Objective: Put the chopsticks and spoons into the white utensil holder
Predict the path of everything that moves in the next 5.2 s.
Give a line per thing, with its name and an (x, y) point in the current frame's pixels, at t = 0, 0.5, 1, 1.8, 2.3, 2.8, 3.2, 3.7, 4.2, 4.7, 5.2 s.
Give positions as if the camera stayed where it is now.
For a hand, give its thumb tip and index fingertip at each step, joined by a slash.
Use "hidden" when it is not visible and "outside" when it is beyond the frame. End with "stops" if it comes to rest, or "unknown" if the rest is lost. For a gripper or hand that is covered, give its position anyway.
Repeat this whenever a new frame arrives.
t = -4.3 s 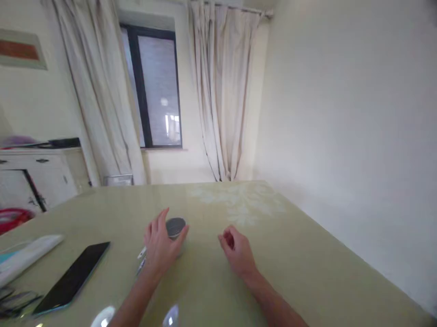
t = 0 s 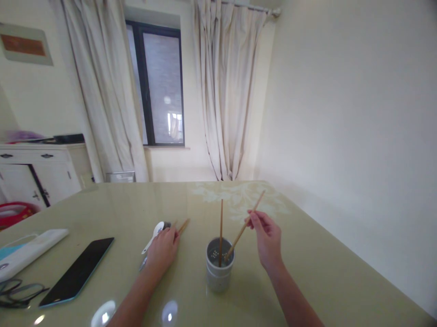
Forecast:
wooden chopstick: (245, 225) (223, 232) (223, 232) (223, 232) (223, 232) (223, 232) (223, 232) hidden hidden hidden hidden
wooden chopstick: (171, 240) (184, 237) (216, 232) (228, 231) (225, 231) (225, 231) (225, 231) hidden hidden hidden hidden
wooden chopstick: hidden hidden (166, 255) (169, 246) (200, 241) (253, 220) (246, 226) (230, 230) (229, 230) (229, 230) hidden
wooden chopstick: hidden hidden hidden hidden (162, 254) (164, 250) (165, 248) (167, 245) (187, 234) (215, 232) (263, 216)
left hand: (175, 236)/(176, 239) (185, 235)/(184, 239) (210, 241)/(217, 236) (174, 238)/(175, 242) (202, 239)/(204, 242) (179, 232)/(180, 233) (173, 238)/(172, 237) (171, 239)/(168, 243) (187, 234)/(188, 240) (211, 240)/(217, 237) (165, 235)/(164, 230)
right hand: (252, 213)/(248, 212) (226, 228)/(224, 236) (219, 228)/(217, 233) (230, 225)/(226, 233) (220, 229)/(216, 239) (267, 209)/(265, 214) (254, 215)/(255, 208) (230, 227)/(230, 225) (230, 224)/(226, 233) (223, 226)/(219, 228) (276, 205)/(273, 208)

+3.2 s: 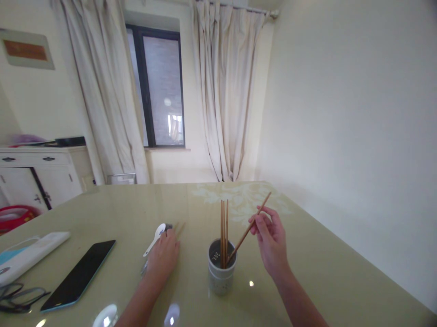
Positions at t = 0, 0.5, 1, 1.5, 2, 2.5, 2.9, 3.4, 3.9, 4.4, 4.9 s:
wooden chopstick: (249, 228) (233, 232) (231, 232) (231, 232) hidden hidden hidden hidden hidden hidden hidden
wooden chopstick: (167, 251) (169, 248) (189, 236) (217, 234) (265, 218) (231, 230) (232, 231) hidden hidden hidden hidden
wooden chopstick: (159, 253) (159, 253) (159, 253) (159, 253) (159, 253) (165, 247) (192, 235) (233, 220) (274, 221) (256, 221) (228, 236)
left hand: (174, 240)/(174, 239) (173, 242)/(170, 245) (189, 236)/(190, 242) (213, 242)/(219, 239) (167, 238)/(166, 232) (171, 237)/(172, 240) (195, 234)/(200, 231) (203, 229)/(207, 229) (219, 248)/(226, 244) (222, 246)/(213, 247) (200, 228)/(198, 228)
right hand: (257, 216)/(257, 210) (232, 229)/(232, 226) (232, 226)/(229, 235) (225, 228)/(221, 230) (279, 206)/(276, 209) (233, 214)/(234, 223) (232, 217)/(232, 227) (243, 210)/(240, 216) (284, 208)/(276, 208) (264, 212)/(257, 212) (227, 231)/(235, 245)

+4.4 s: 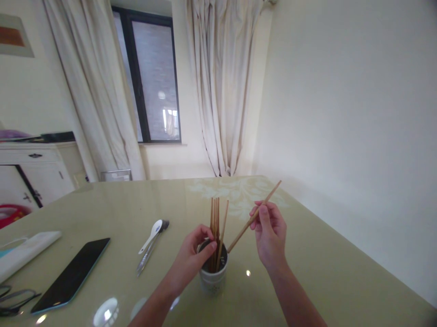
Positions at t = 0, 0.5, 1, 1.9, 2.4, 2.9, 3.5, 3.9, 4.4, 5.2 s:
wooden chopstick: (254, 216) (225, 233) (221, 236) hidden hidden hidden hidden hidden hidden hidden
white ceramic spoon: (153, 233) (153, 233) (157, 228) (227, 228) (214, 250) (208, 257) stops
large metal spoon: (155, 240) (155, 240) hidden hidden (157, 235) (212, 239) (245, 221) (219, 232) (205, 242) (205, 242)
long thin metal spoon: hidden hidden hidden (155, 237) (155, 237) (155, 237) (155, 237) (158, 237) (166, 217) (254, 224)
left hand: (219, 241)/(211, 242) (197, 224)/(195, 223) (156, 231)/(157, 233) (171, 226)/(170, 222) (159, 233)/(160, 235) (198, 243)/(208, 230) (166, 229)/(162, 228) (160, 235)/(161, 237) (171, 219)/(171, 221) (193, 241)/(201, 230)
right hand: (261, 206)/(255, 206) (224, 226)/(232, 240) (224, 225)/(232, 242) (237, 221)/(238, 224) (215, 242)/(219, 236) (218, 247)/(215, 231) (259, 210)/(253, 214) (227, 226)/(223, 223) (223, 228)/(218, 227) (270, 211)/(263, 212)

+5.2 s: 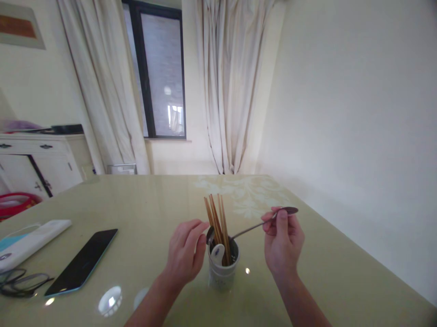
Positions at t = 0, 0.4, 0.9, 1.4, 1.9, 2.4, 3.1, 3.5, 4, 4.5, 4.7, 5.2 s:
white utensil holder: (223, 265) (223, 265) (223, 265) (223, 265) (223, 265) (227, 265) (259, 220) (264, 219) stops
bunch of wooden chopsticks: (218, 225) (218, 225) (218, 225) (218, 225) (218, 225) (228, 227) (265, 194) (270, 194) stops
white ceramic spoon: (217, 254) (217, 254) (217, 254) (217, 254) (217, 254) (221, 252) (256, 207) stops
large metal spoon: (211, 238) (212, 234) (214, 231) (217, 230) (218, 232) (218, 234) (256, 197) (263, 196) stops
long thin metal spoon: (265, 223) (238, 231) (233, 228) (241, 230) (235, 225) (235, 230) (270, 201) (278, 200) stops
left hand: (200, 236)/(208, 226) (208, 233)/(214, 224) (209, 230)/(213, 220) (212, 230)/(215, 220) (213, 230)/(214, 219) (211, 231)/(216, 225) (203, 232)/(204, 223) (206, 234)/(205, 231) (212, 257)/(213, 257) (218, 265)/(220, 267) (219, 258)/(219, 266) (213, 241)/(204, 254)
right hand: (279, 211)/(271, 211) (239, 216)/(237, 214) (228, 221)/(229, 225) (231, 218)/(230, 226) (224, 225)/(224, 226) (232, 278)/(218, 233) (251, 218)/(258, 208) (260, 213)/(277, 205) (192, 268)/(195, 244) (196, 275)/(197, 248) (205, 256)/(204, 238) (255, 210)/(272, 207)

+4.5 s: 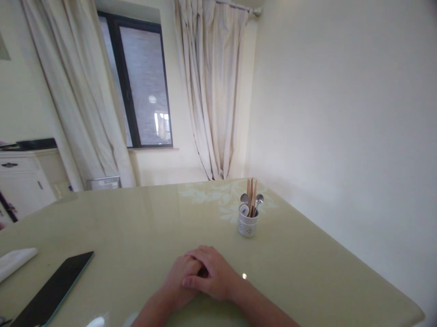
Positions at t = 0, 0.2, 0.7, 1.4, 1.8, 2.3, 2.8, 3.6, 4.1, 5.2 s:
white utensil holder: (247, 223) (247, 223) (249, 221) (205, 252) (199, 261) (196, 270) stops
bunch of wooden chopsticks: (252, 197) (252, 197) (253, 197) (205, 220) (204, 225) (196, 234) (191, 235) (186, 220) (148, 201) (142, 232)
white ceramic spoon: (244, 211) (244, 211) (245, 210) (199, 241) (193, 247) (188, 259) stops
large metal spoon: (244, 200) (244, 200) (245, 199) (197, 226) (194, 231) (187, 241) (178, 247) stops
long thin metal spoon: (258, 203) (258, 203) (259, 203) (213, 225) (211, 234) (204, 238) (191, 237) stops
left hand: (205, 276)/(209, 278) (206, 269)/(207, 277) (199, 251)/(191, 267) (184, 231)/(191, 231) (179, 226)/(187, 225) (191, 196)/(198, 200) (203, 210)/(206, 212) (195, 197)/(199, 199) (140, 170)/(146, 173) (159, 219)/(158, 214)
right hand: (179, 291)/(182, 261) (189, 269)/(189, 250) (241, 214)/(257, 209) (195, 263)/(205, 233) (192, 274)/(200, 236) (195, 289)/(198, 243) (201, 213)/(201, 211) (191, 199)/(188, 195) (176, 215)/(179, 227) (212, 228)/(206, 220)

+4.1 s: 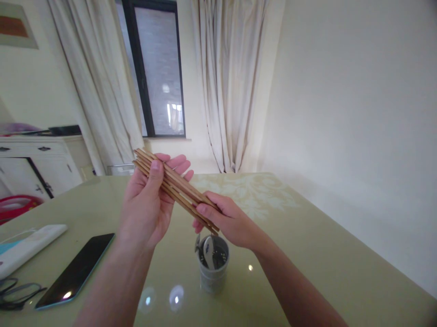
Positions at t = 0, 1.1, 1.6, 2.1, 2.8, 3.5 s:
white utensil holder: (213, 265) (213, 265) (215, 264) (220, 253) (219, 249) (223, 248)
bunch of wooden chopsticks: (176, 192) (165, 216) (177, 236) (174, 235) (168, 244) (168, 244)
white ceramic spoon: (208, 252) (208, 252) (209, 249) (217, 237) (218, 233) (221, 235)
large metal spoon: (198, 246) (198, 246) (200, 247) (207, 230) (188, 221) (162, 228)
long thin metal spoon: (219, 235) (219, 235) (211, 231) (221, 224) (223, 219) (226, 218)
left hand: (160, 156)/(166, 159) (175, 208)/(174, 203) (184, 226)/(180, 222) (182, 231)/(181, 217) (178, 210)/(184, 211) (163, 222)/(164, 221)
right hand: (196, 207)/(198, 219) (231, 224)/(223, 213) (206, 272)/(209, 222) (208, 248)/(219, 216) (213, 233)/(217, 222) (225, 223)/(220, 221)

